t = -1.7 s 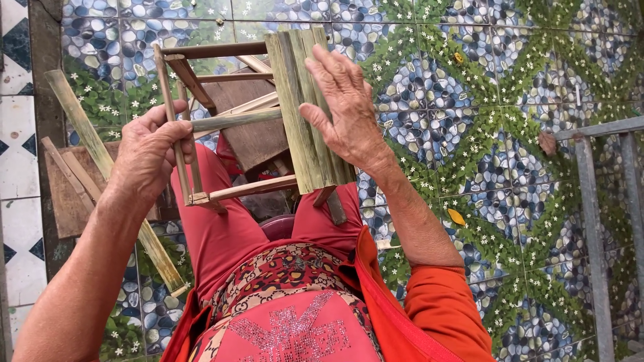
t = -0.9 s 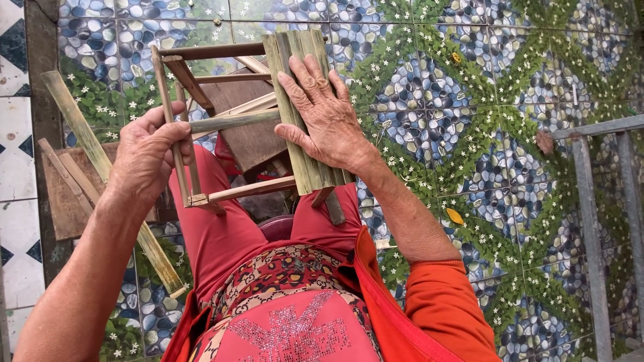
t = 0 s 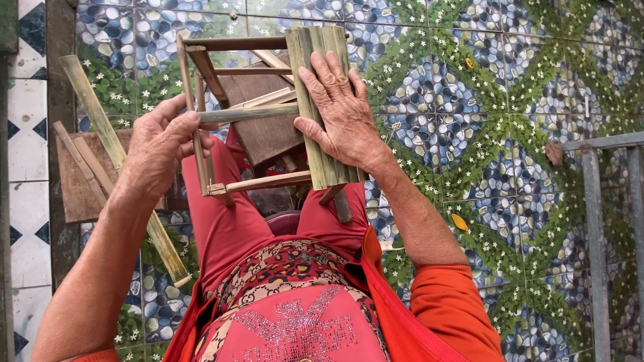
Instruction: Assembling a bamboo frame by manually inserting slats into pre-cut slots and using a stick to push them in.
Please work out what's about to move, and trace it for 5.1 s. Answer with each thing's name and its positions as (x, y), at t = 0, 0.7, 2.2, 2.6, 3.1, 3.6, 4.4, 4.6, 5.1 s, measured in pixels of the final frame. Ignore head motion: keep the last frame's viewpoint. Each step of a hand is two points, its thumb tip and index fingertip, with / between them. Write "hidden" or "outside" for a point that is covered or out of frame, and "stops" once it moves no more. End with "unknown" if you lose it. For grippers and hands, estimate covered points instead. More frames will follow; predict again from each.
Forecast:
green bamboo slat: hidden hidden hidden (256, 97) (252, 101) (225, 112) (146, 83) (262, 97) (301, 109)
left hand: (196, 115)/(202, 94) (208, 145)/(211, 141) (200, 129)/(197, 115) (229, 119)/(223, 114) (227, 119)/(225, 116) (161, 154)/(162, 146) (175, 179)/(170, 153) (263, 158)/(257, 135) (308, 155)/(293, 125)

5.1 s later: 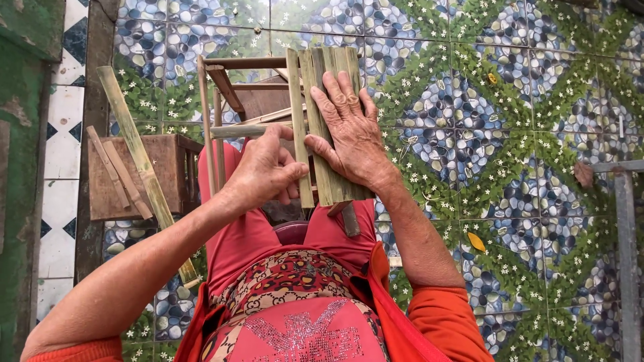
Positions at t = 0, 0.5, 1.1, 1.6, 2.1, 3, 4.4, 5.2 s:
green bamboo slat: hidden hidden hidden hidden hidden hidden (262, 218) (248, 168)
left hand: (310, 170)/(298, 140) (302, 160)/(297, 163) (304, 164)/(301, 165) (303, 161)/(298, 165) (298, 152)/(290, 148) (301, 175)/(303, 182) (255, 235)/(261, 243) unknown

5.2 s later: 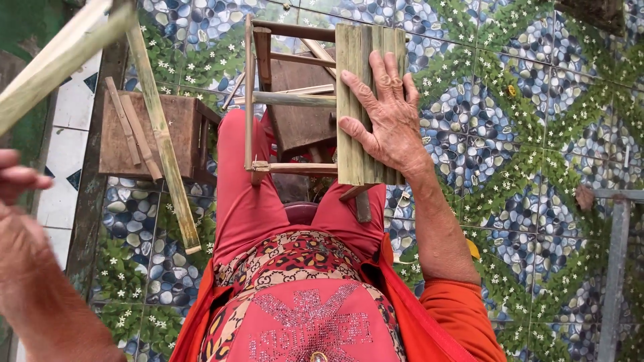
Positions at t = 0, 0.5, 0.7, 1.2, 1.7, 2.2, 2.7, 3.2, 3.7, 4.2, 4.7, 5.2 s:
green bamboo slat: (276, 137) (276, 71) (307, 79) (317, 92) (334, 99) (320, 85) (313, 95) (320, 93) stops

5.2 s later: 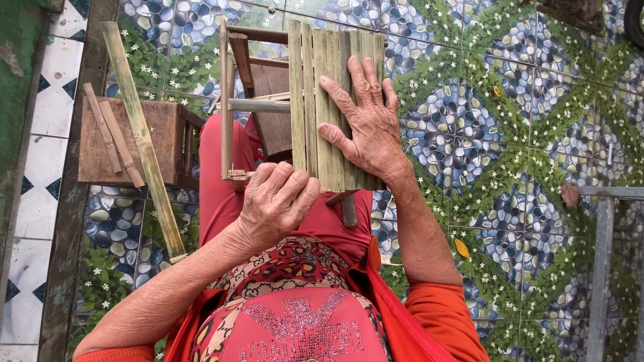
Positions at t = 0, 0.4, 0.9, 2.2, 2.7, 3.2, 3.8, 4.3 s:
left hand: (312, 177)/(311, 183) (293, 150)/(288, 143) (299, 25)/(300, 5) (301, 31)/(313, 26) (299, 29)/(299, 20) (308, 36)/(300, 24) (328, 72)/(304, 1) (293, 140)/(305, 46)

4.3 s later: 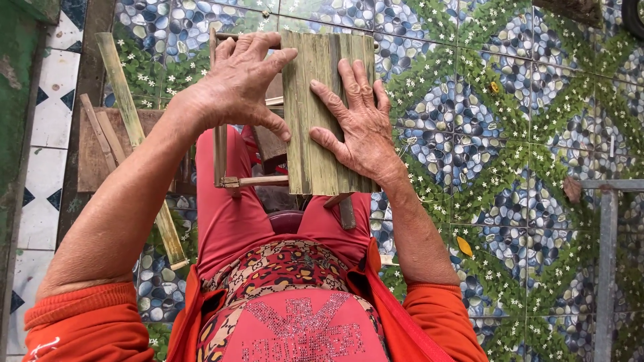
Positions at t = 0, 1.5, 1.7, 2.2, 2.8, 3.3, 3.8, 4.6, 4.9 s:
left hand: (289, 146)/(297, 52) (285, 136)/(284, 59) (280, 133)/(279, 59) (179, 90)/(176, 80) (242, 116)/(235, 99) (246, 111)/(219, 97) (248, 109)/(247, 109) (248, 111)/(246, 111) (251, 107)/(246, 100)
right hand: (311, 131)/(313, 83) (327, 123)/(334, 74) (356, 122)/(359, 72) (402, 156)/(401, 146) (361, 193)/(360, 192) (361, 191)/(362, 198) (360, 187)/(362, 200) (293, 196)/(291, 182) (296, 186)/(297, 186)

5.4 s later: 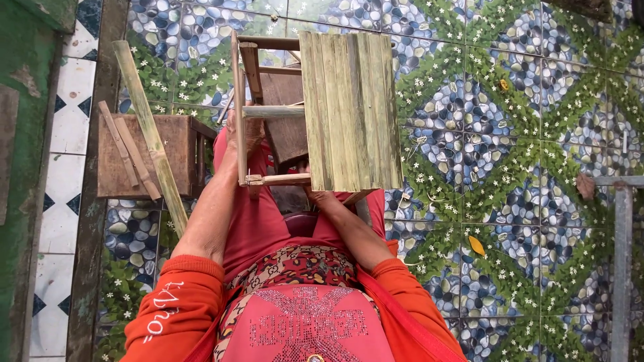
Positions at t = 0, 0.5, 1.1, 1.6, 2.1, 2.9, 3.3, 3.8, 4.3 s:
narrow green bamboo slat: hidden hidden (318, 197) (330, 220) (335, 214) (263, 137) (256, 135) (283, 118) (288, 116)
wide olive bamboo slat: hidden hidden (314, 199) (328, 228) (350, 237) (251, 178) (240, 174) (262, 125) (269, 120)
left hand: (255, 119)/(255, 110) (259, 117)/(260, 110) (265, 115)/(262, 111) (250, 124)/(245, 113) (147, 130)/(147, 122) (277, 165)/(267, 143) (269, 146)/(256, 136) (278, 109)/(274, 102) (280, 108)/(279, 97)
right hand: (301, 190)/(300, 187) (303, 201)/(300, 194) (326, 220)/(325, 219) (360, 235)/(355, 237) (432, 246)/(431, 242) (328, 247)/(331, 244) (327, 220)/(321, 209) (367, 140)/(365, 139) (377, 143)/(374, 143)

